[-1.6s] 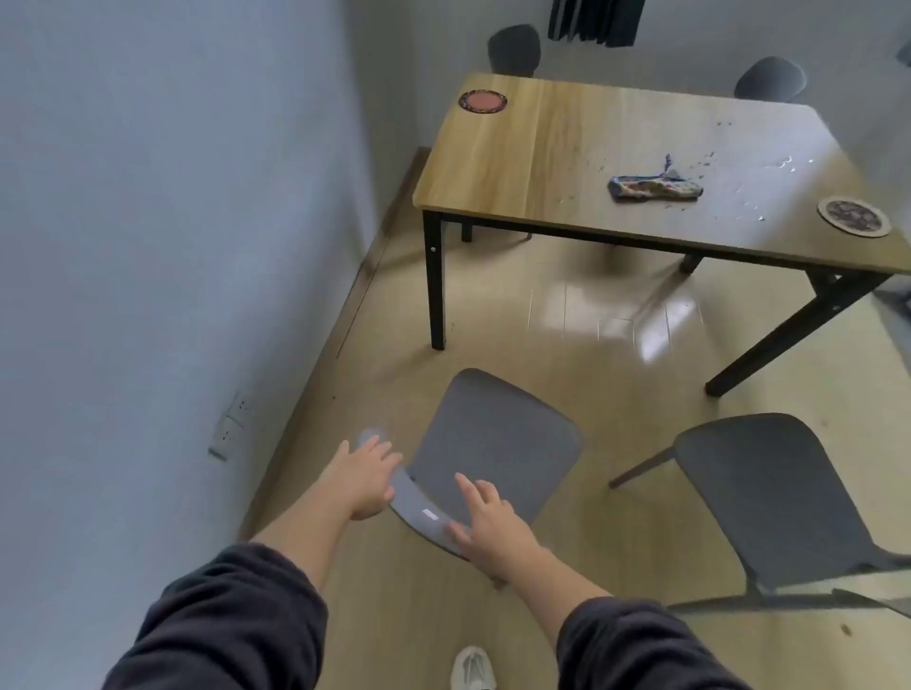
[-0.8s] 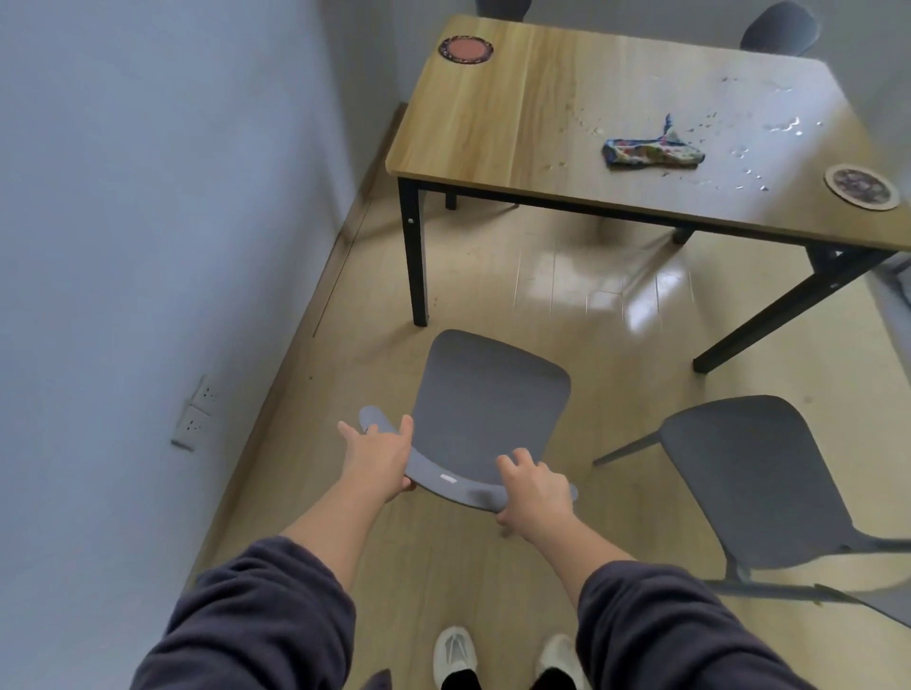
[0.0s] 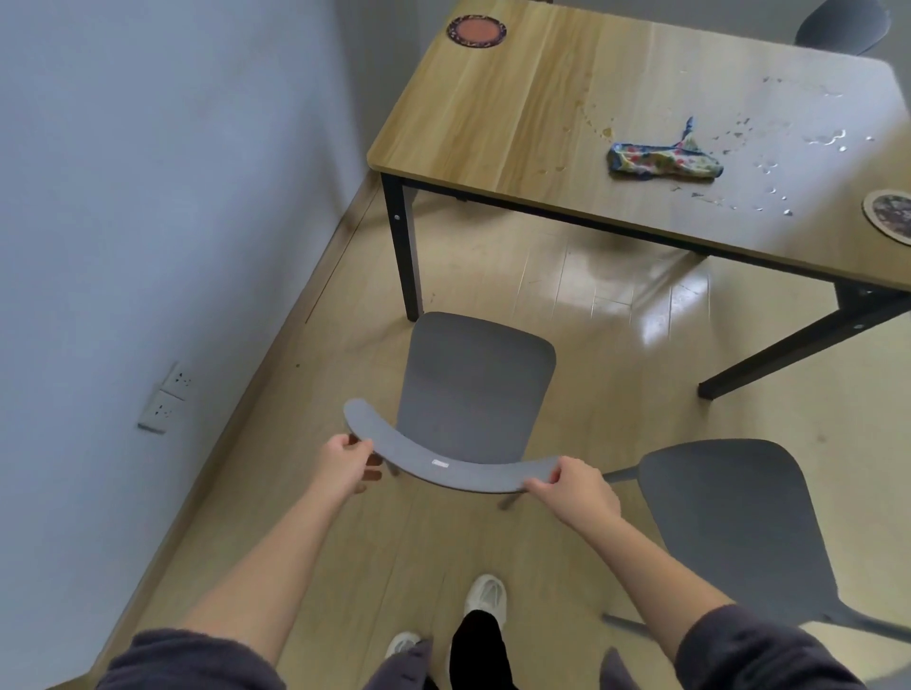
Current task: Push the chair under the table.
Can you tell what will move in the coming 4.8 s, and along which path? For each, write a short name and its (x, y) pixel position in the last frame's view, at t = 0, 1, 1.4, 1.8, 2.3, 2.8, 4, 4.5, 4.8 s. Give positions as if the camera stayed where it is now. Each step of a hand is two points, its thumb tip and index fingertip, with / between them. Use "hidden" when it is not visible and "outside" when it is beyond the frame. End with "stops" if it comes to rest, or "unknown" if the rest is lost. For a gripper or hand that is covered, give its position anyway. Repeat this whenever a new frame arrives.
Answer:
gray plastic chair: (465, 410) (486, 328) (499, 300) (501, 264) (494, 276) (492, 266) stops
left hand: (371, 442)/(359, 440) (434, 236)/(412, 241) (459, 202)/(455, 210) (452, 179)/(451, 175) (441, 225)/(424, 222) (455, 213)/(450, 202) stops
right hand: (528, 479)/(555, 488) (589, 278)/(573, 286) (582, 231)/(577, 241) (582, 193)/(578, 196) (562, 244)/(560, 251) (546, 230)/(549, 230) (550, 221)/(552, 219) stops

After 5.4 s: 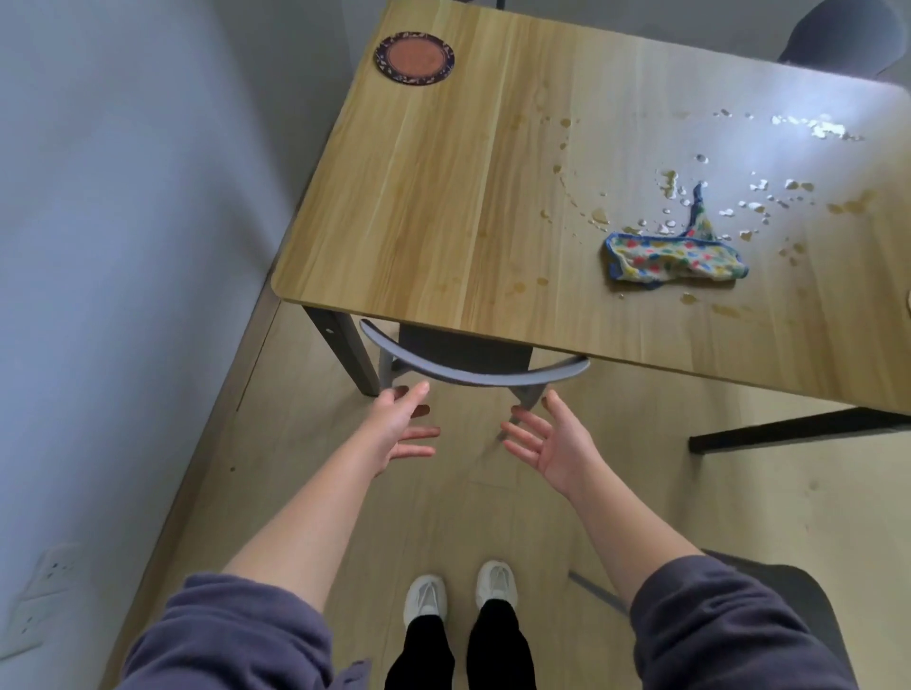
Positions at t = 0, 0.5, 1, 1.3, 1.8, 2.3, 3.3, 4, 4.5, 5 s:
gray plastic chair: (790, 605) (790, 605) (790, 605) (790, 605) outside outside (786, 645) (800, 552) (806, 478) (811, 448)
left hand: (430, 385)/(413, 388) (605, 563)/(600, 564) outside outside outside outside outside (874, 566)/(841, 551) (865, 435)/(875, 434) (832, 416)/(823, 404)
right hand: (542, 393)/(535, 398) (686, 546)/(667, 536) outside outside outside outside outside outside outside outside

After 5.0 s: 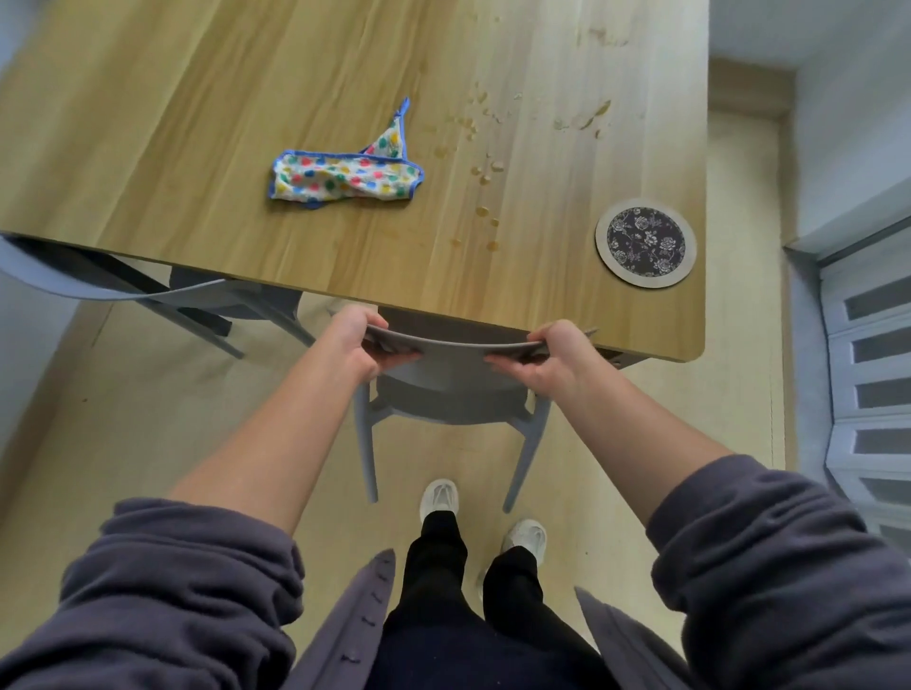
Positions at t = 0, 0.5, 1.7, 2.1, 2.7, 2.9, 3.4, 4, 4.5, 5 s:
gray plastic chair: (455, 373) (452, 369) (446, 355) (447, 354) (446, 352) (446, 351) (474, 337) (474, 337) hidden hidden
left hand: (386, 332)/(388, 321) (382, 368)/(377, 360) (388, 342)/(387, 332) (391, 339)/(390, 328) (386, 339)/(386, 332) (378, 319)/(359, 328) (493, 280)/(446, 260) (752, 160)/(741, 136) outside outside
right hand: (523, 344)/(516, 339) (502, 386)/(504, 376) (499, 364)/(500, 356) (501, 362)/(502, 356) (499, 361)/(501, 356) (506, 346)/(496, 363) (628, 298)/(609, 305) (802, 143)/(784, 151) outside outside

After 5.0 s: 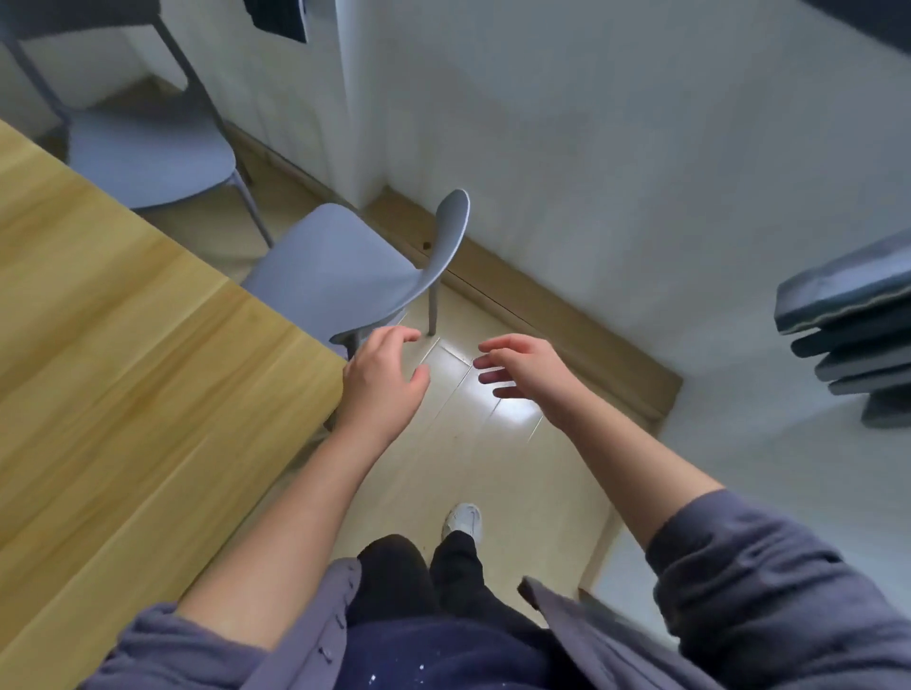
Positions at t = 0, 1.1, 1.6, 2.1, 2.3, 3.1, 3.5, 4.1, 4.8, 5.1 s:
gray plastic chair: (363, 282) (370, 206) (333, 224) (328, 249) (324, 250) (274, 228) (262, 227) (231, 239) (220, 237) (229, 242)
left hand: (418, 363)/(416, 333) (426, 276)/(403, 248) (413, 228)/(372, 240) (359, 259)/(377, 270) (352, 268)/(373, 275) (322, 224)/(297, 240) (328, 268)/(284, 222) (303, 283)/(250, 233) (304, 286)/(248, 238) (301, 279)/(256, 247)
right hand: (496, 357)/(479, 350) (441, 206)/(420, 193) (361, 182)/(341, 178) (355, 199)/(347, 202) (351, 200)/(343, 203) (276, 217)/(257, 215) (273, 215)/(250, 218) (240, 232)/(219, 244) (237, 239)/(210, 237) (238, 238)/(206, 242)

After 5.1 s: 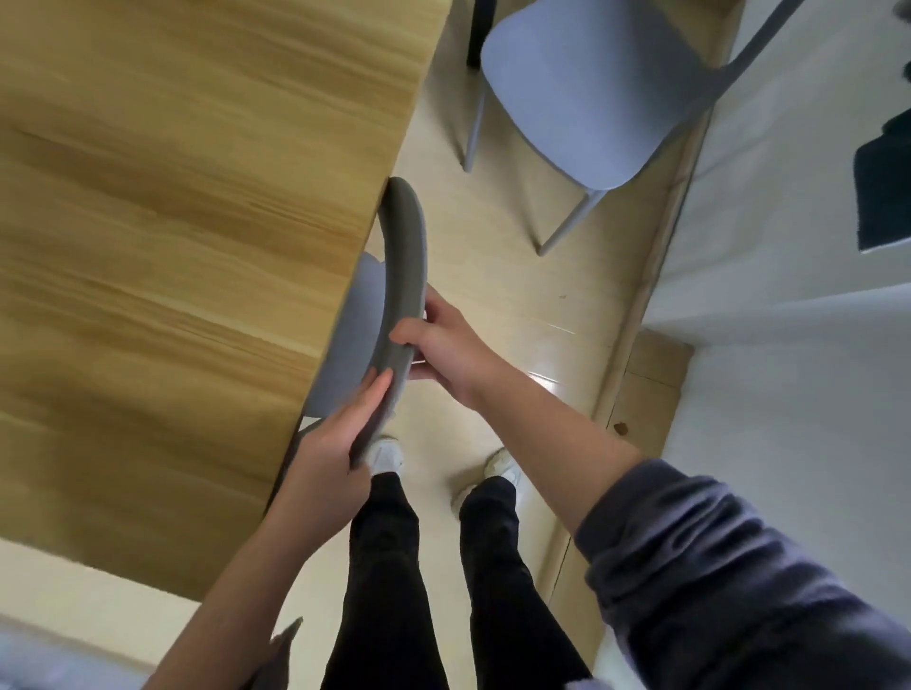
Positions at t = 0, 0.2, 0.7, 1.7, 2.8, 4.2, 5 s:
gray plastic chair: (382, 327) (360, 319) (344, 345) stops
gray plastic chair: (605, 85) (605, 85) (605, 85) (630, 27) (587, 41) outside outside
left hand: (356, 456)/(385, 371) (386, 425)/(382, 351) (598, 115)/(621, 72) outside outside/(687, 30) outside outside
right hand: (396, 335)/(383, 285) (385, 328)/(391, 277) (723, 17)/outside outside outside outside outside

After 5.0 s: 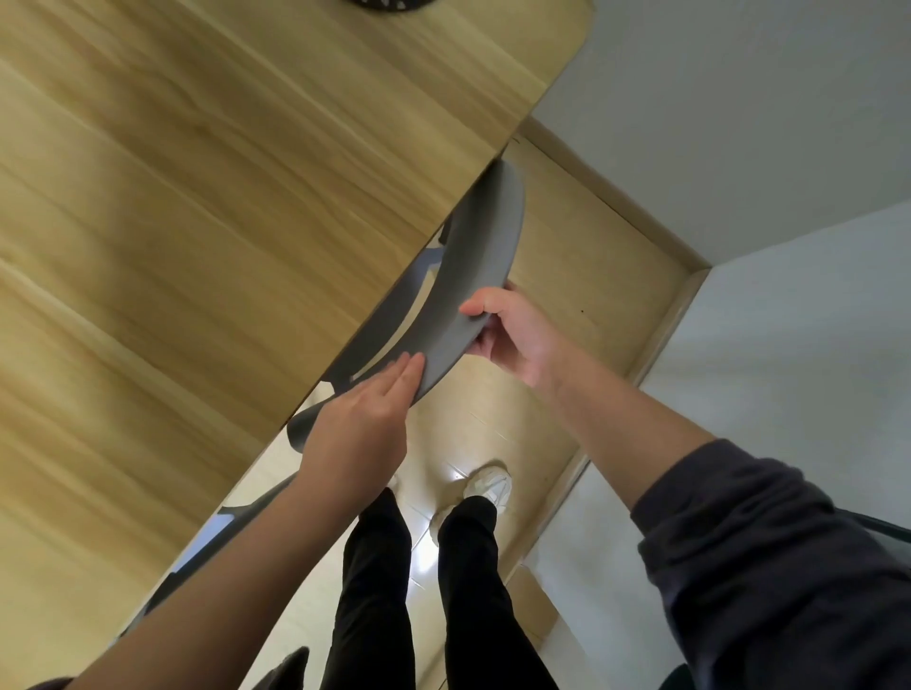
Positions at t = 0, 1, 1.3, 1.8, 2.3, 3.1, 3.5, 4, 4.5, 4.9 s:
gray plastic chair: (434, 306) (440, 289) (440, 292) (459, 220) stops
left hand: (377, 419)/(406, 367) (397, 404)/(409, 373) (389, 404)/(405, 374) (515, 300)/(512, 249) (840, 26)/(852, 11) outside outside outside unknown
right hand: (456, 313)/(452, 286) (445, 312)/(445, 287) (441, 311)/(441, 285) (592, 232)/(604, 201) outside outside outside outside unknown

